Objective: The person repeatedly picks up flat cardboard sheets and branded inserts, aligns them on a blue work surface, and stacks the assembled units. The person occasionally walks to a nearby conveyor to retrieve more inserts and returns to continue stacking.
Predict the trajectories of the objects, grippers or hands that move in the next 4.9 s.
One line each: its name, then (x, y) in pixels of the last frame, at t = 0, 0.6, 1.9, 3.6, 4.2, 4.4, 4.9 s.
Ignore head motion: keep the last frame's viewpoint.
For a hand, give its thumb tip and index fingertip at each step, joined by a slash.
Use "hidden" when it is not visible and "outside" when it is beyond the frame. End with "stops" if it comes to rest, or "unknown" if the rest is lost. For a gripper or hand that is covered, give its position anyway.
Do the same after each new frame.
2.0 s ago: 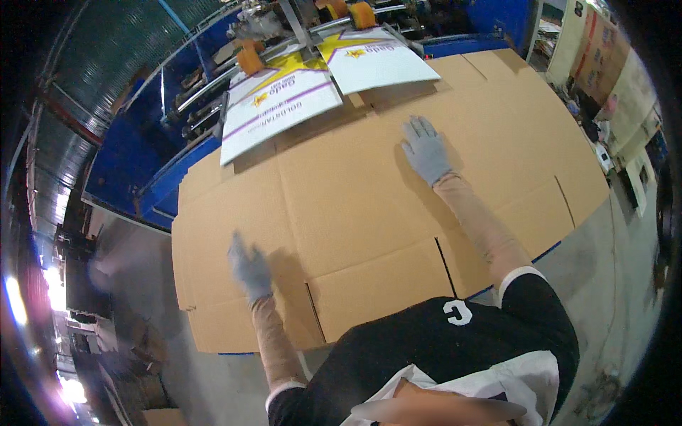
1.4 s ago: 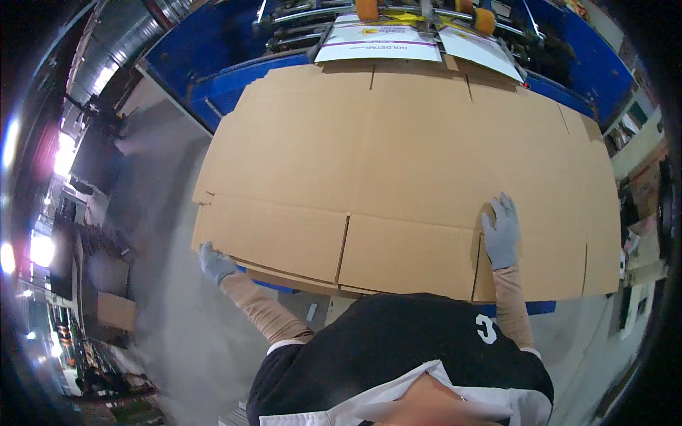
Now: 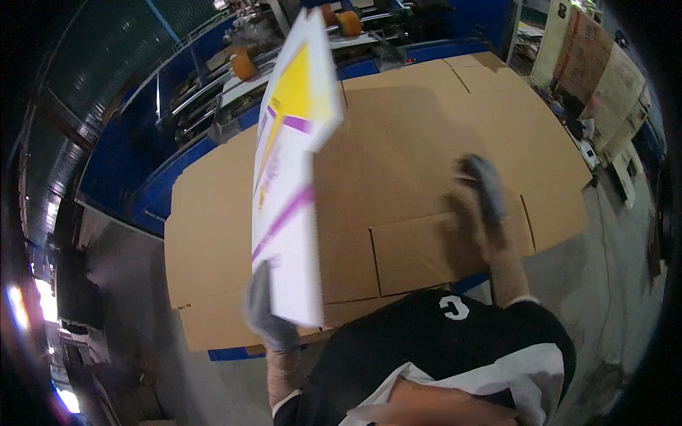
printed cardboard box blank: (368, 181) (367, 183) (342, 127) (272, 142) hidden hidden hidden
printed cardboard box blank: (208, 245) (208, 245) (208, 245) (385, 259) (365, 266) (379, 272) (395, 267)
left hand: (284, 281)/(266, 264) (218, 291)/(206, 277) (305, 233)/(300, 214) (361, 327)/(377, 309) (236, 319)/(227, 317) (209, 319)/(200, 315) (290, 314)/(285, 294)
right hand: (478, 165)/(469, 159) (557, 215)/(567, 204) (395, 179)/(396, 157) (439, 166)/(418, 144) (542, 232)/(552, 233) (559, 267)/(552, 262) (489, 225)/(491, 207)

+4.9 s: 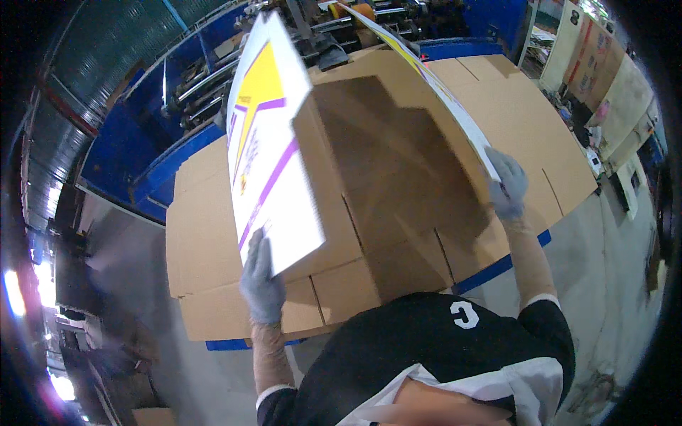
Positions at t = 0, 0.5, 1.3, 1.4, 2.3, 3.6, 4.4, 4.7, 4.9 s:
printed cardboard box blank: (378, 181) (369, 158) (323, 62) (323, 62) (323, 62) hidden hidden hidden hidden
printed cardboard box blank: (208, 245) (208, 245) (208, 245) (208, 245) (365, 189) (379, 177) (381, 157) (375, 159) (354, 112)
left hand: (270, 264)/(265, 238) (323, 276)/(333, 255) (225, 274)/(208, 273) (220, 311)/(207, 317) (218, 336)/(211, 328) (207, 256)/(193, 253) (337, 273)/(349, 254) (329, 264)/(341, 242) (306, 194)/(313, 171)
right hand: (489, 174)/(489, 153) (452, 228)/(439, 213) (398, 153)/(399, 137) (402, 170)/(401, 154) (424, 189)/(422, 184) (575, 241)/(564, 235) (469, 223)/(457, 207) (457, 217)/(444, 202) (426, 154)/(413, 140)

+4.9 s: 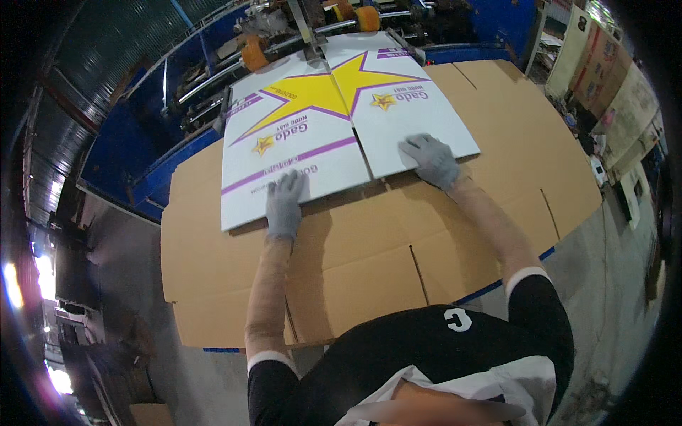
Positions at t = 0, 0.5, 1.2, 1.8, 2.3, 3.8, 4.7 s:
printed cardboard box blank: (343, 115) (316, 65) (316, 65) (316, 65) (316, 65) hidden hidden
printed cardboard box blank: (368, 224) (368, 224) (332, 216) (349, 214) (368, 188) (383, 167) (335, 67)
left hand: (293, 198)/(300, 175) (218, 295)/(197, 300) (231, 333)/(219, 327) (265, 319)/(252, 299) (328, 296)/(321, 274) (325, 278)/(339, 263) (231, 319)/(218, 327)
right hand: (418, 160)/(404, 145) (415, 161)/(418, 138) (456, 197)/(461, 179) (438, 125)/(400, 155) (415, 137)/(394, 144) (459, 235)/(448, 219) (418, 195)/(415, 182)

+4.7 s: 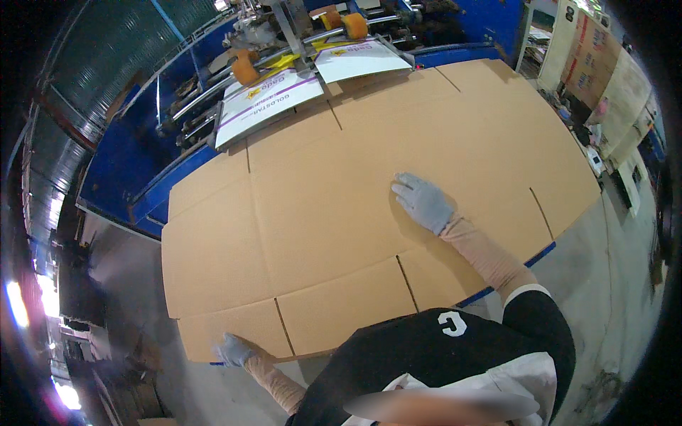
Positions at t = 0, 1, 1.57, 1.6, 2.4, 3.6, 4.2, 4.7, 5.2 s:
printed cardboard box blank: (352, 208) (334, 216) (356, 198) (357, 198) (363, 202) (360, 183) (366, 181) (366, 170) (367, 178)
left hand: (223, 328)/(212, 336) (214, 358)/(201, 346) (317, 313)/(315, 294) (318, 312)/(313, 294) (211, 300)/(201, 294) (284, 262)/(269, 246) (224, 195)/(228, 199) (220, 195)/(222, 200) (220, 198)/(217, 213)
right hand: (400, 200)/(397, 187) (420, 210)/(418, 201) (385, 118)/(364, 133) (383, 125)/(365, 138) (567, 235)/(562, 225) (461, 173)/(470, 147) (450, 90)/(441, 98) (445, 100)/(444, 93) (438, 98)/(451, 100)

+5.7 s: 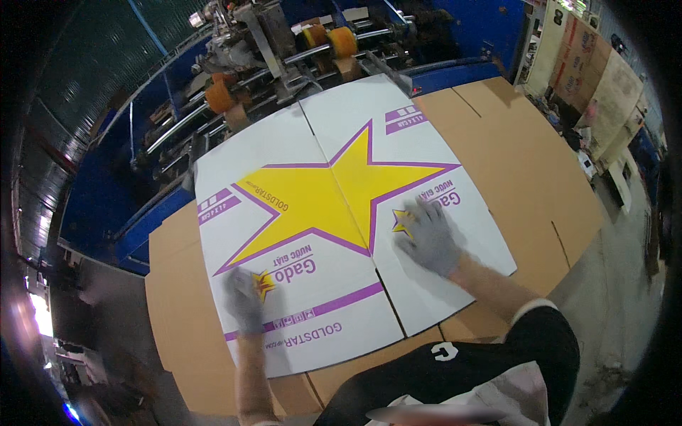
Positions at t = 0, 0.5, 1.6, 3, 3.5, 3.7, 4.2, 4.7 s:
printed cardboard box blank: (350, 218) (338, 207) (238, 188) (238, 188) hidden hidden hidden hidden
printed cardboard box blank: (511, 181) (511, 181) (297, 349) (377, 275) (400, 287) (416, 311) (392, 281) (380, 264)
left hand: (253, 281)/(240, 272) (311, 303)/(305, 282) (240, 361)/(228, 379) (362, 382)/(353, 369) (157, 361)/(148, 354) (181, 373)/(173, 367) (302, 364)/(310, 342) (331, 358)/(341, 341)
right hand: (400, 240)/(405, 217) (413, 266)/(401, 228) (386, 228)/(384, 208) (441, 174)/(405, 192) (569, 273)/(565, 263) (570, 284)/(572, 272) (497, 269)/(500, 249) (450, 316)/(439, 310)

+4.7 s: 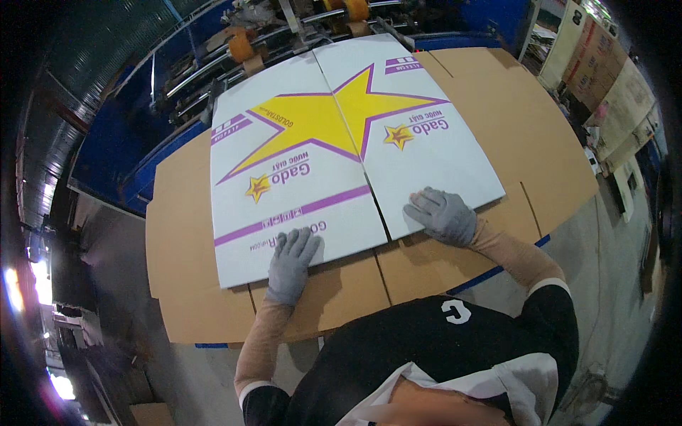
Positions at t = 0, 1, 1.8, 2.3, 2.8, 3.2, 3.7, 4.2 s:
printed cardboard box blank: (352, 149) (312, 68) (312, 68) (312, 68) hidden hidden hidden hidden
printed cardboard box blank: (362, 277) (362, 277) (318, 227) (358, 196) (376, 203) (377, 206) (379, 184) (373, 175)
left hand: (302, 257)/(314, 238) (206, 320)/(199, 336) (183, 351)/(169, 340) (323, 319)/(334, 300) (225, 277)/(209, 269) (198, 305)/(182, 298) (319, 289)/(334, 267) (316, 270)/(327, 251)
right hand: (424, 219)/(411, 207) (418, 196)/(419, 176) (443, 196)/(440, 190) (414, 108)/(392, 125) (540, 193)/(549, 182) (579, 249)/(572, 239) (474, 225)/(467, 201) (424, 239)/(414, 226)

